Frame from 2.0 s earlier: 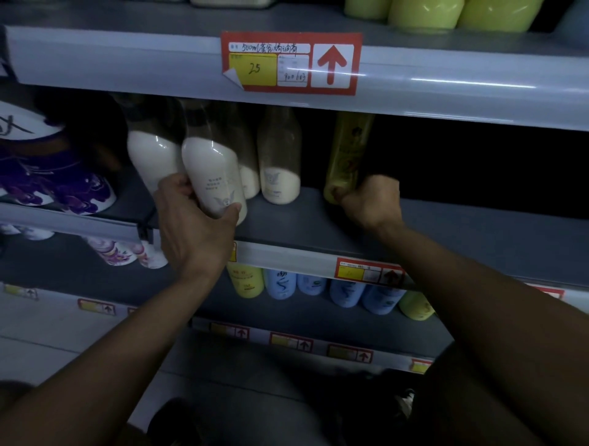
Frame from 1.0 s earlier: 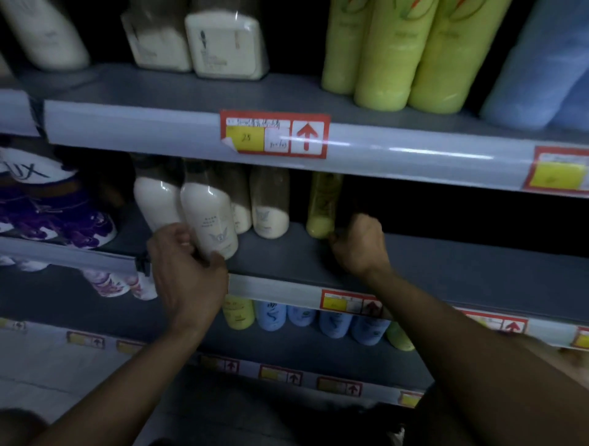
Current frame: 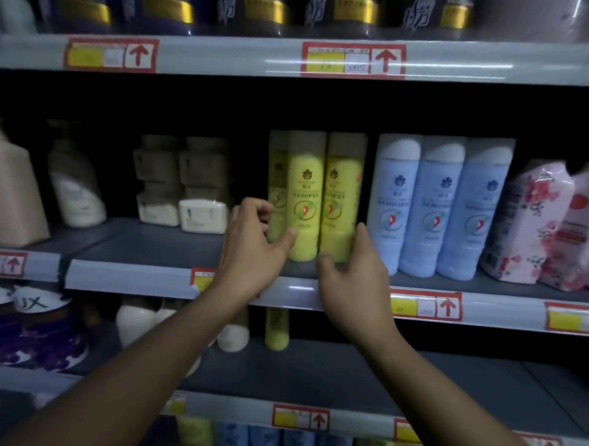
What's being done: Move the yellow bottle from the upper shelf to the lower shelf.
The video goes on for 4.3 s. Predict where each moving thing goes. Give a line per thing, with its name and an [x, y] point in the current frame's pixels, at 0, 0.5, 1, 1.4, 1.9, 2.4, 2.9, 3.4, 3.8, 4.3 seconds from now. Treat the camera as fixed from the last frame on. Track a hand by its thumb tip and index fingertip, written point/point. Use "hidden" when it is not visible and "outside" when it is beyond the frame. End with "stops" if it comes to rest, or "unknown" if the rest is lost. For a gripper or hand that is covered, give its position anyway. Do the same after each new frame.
yellow bottle: [305, 195] [307, 190] [293, 186] [296, 183] [258, 331] [265, 413] [270, 337] [272, 323] [273, 319] [273, 318]
yellow bottle: [342, 197] [341, 192] [337, 189] [380, 199] [368, 380] [332, 437] [318, 349] [314, 326] [314, 322] [309, 314]
left hand: [295, 227]/[272, 208] [318, 218]/[289, 197] [307, 218]/[273, 193] [311, 244]/[267, 198] [277, 399]/[250, 352] outside/[259, 426] [284, 357]/[264, 340] [284, 342]/[263, 333] stops
right hand: [326, 252]/[335, 237] [323, 227]/[350, 212] [317, 235]/[353, 202] [327, 271]/[363, 229] [323, 433]/[344, 382] outside/[324, 442] [304, 375]/[315, 356] [305, 349]/[314, 337] [301, 352]/[316, 339] [301, 338]/[315, 331]

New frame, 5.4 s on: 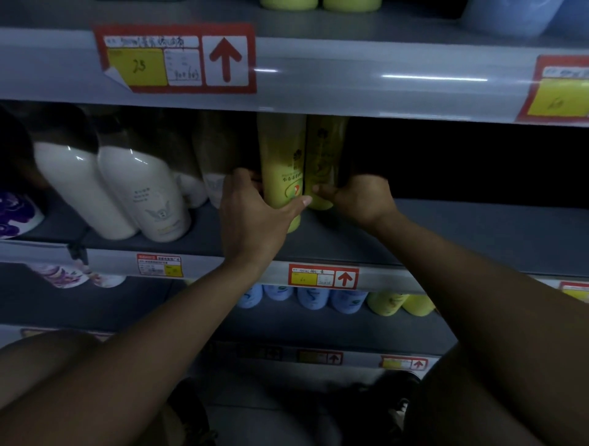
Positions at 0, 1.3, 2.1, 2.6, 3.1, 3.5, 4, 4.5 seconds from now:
yellow bottle: [283, 167] [284, 188] stops
yellow bottle: [325, 158] [334, 169] [334, 169] [334, 169] [334, 169] [334, 169] [334, 169] hidden
yellow bottle: [289, 5] [289, 5] outside outside outside [293, 88] [311, 255] [319, 215]
yellow bottle: [352, 6] [352, 6] outside outside outside [414, 78] [372, 275] [374, 222]
left hand: [310, 197]/[265, 183] outside outside outside unknown
right hand: [316, 185]/[330, 173] outside outside outside unknown

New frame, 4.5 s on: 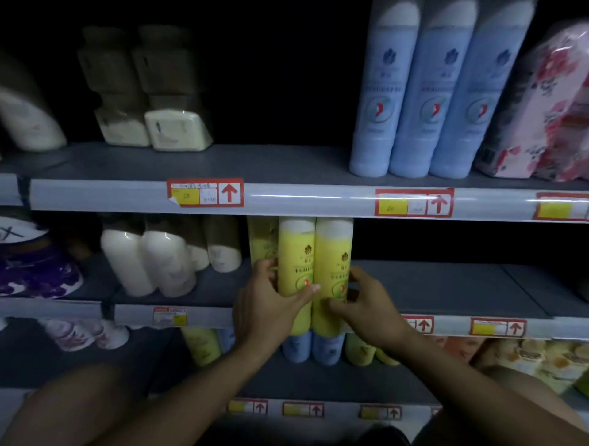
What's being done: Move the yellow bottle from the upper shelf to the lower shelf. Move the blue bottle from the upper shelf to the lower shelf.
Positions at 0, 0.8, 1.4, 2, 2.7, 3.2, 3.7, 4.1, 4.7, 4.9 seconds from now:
yellow bottle: [295, 274] [294, 253] [291, 249] [290, 247] [289, 245] [289, 246] [293, 248] stops
yellow bottle: [332, 276] [328, 256] [322, 250] stops
left hand: [321, 284]/[285, 261] [303, 284]/[279, 258] [301, 274]/[280, 269] [298, 271]/[281, 269] [297, 269]/[282, 269] [289, 281]/[287, 273] [305, 280]/[307, 274] [339, 274]/[341, 269] [388, 268]/[402, 268] [388, 228]/[402, 227]
right hand: [329, 304]/[329, 276] [317, 289]/[325, 256] [315, 278]/[331, 254] [311, 273]/[331, 253] [307, 274]/[330, 255] [314, 282]/[330, 256] [344, 289]/[346, 280] [362, 283]/[359, 280] [439, 278]/[437, 281] [458, 244]/[459, 237]

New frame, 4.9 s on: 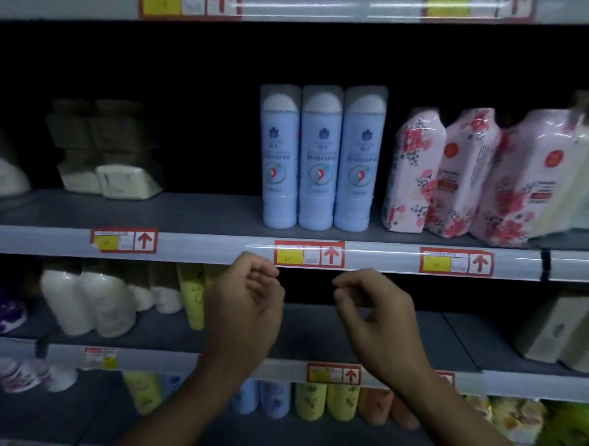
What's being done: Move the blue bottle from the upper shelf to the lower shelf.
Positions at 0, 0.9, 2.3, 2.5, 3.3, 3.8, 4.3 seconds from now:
blue bottle: [280, 156] [279, 158] [301, 387] [302, 361] [306, 294] [307, 292] [303, 287]
blue bottle: [360, 158] [358, 157] [359, 396] [363, 368] [336, 298] [334, 295] [329, 289]
left hand: [269, 278]/[274, 279] [290, 182]/[271, 161] [314, 412]/[295, 375] [312, 383]/[296, 362] [315, 304]/[296, 299] [318, 316]/[297, 300] [311, 307]/[293, 294]
right hand: [340, 294]/[336, 288] [342, 182]/[365, 163] [349, 420]/[363, 378] [352, 389]/[368, 355] [327, 309]/[346, 301] [325, 324]/[343, 306] [322, 314]/[340, 305]

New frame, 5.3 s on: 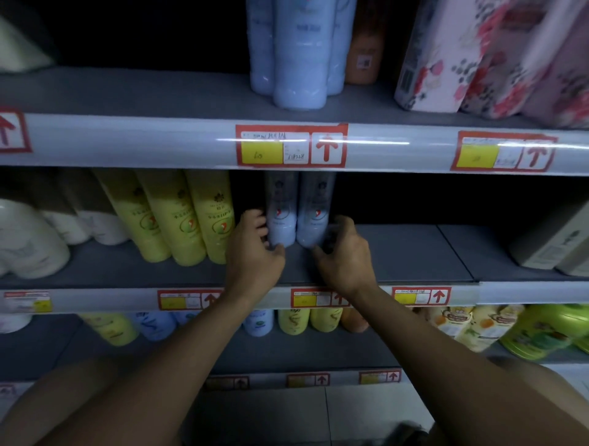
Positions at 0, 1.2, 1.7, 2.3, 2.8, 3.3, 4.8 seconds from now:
blue bottle: [302, 53] [302, 53] [302, 53] [308, 46] [329, 20] [337, 130] [319, 225]
blue bottle: [260, 46] [260, 46] [260, 46] [263, 31] [248, 23] [231, 90] [279, 225]
left hand: [281, 242]/[267, 216] [231, 165]/[235, 133] [261, 15]/outside [266, 37]/[258, 7] outside [247, 78]/outside [301, 242]/[266, 210]
right hand: [311, 244]/[331, 224] [339, 179]/[348, 147] [287, 40]/outside [286, 12]/outside outside [375, 133]/[405, 3] [311, 239]/[322, 213]

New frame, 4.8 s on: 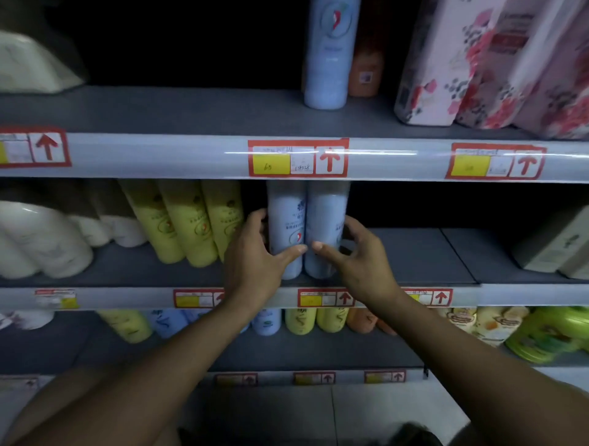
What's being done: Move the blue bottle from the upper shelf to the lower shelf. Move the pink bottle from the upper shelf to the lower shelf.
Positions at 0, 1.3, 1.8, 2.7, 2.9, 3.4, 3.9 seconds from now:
blue bottle: [330, 51] [330, 51] [330, 51] [330, 51] [330, 51] [330, 51] outside
pink floral bottle: [445, 61] [445, 61] [445, 61] [445, 61] [445, 61] [445, 61] [432, 44]
left hand: [307, 244]/[274, 214] [293, 247]/[268, 220] [292, 249]/[267, 220] [274, 281]/[274, 256] [282, 254]/[288, 225] [328, 131]/[332, 75] [344, 63]/[310, 12]
right hand: [316, 242]/[327, 217] [306, 253]/[333, 235] [304, 253]/[334, 235] [350, 276]/[371, 257] [368, 271]/[388, 252] [461, 137]/[506, 90] [422, 66]/[513, 27]

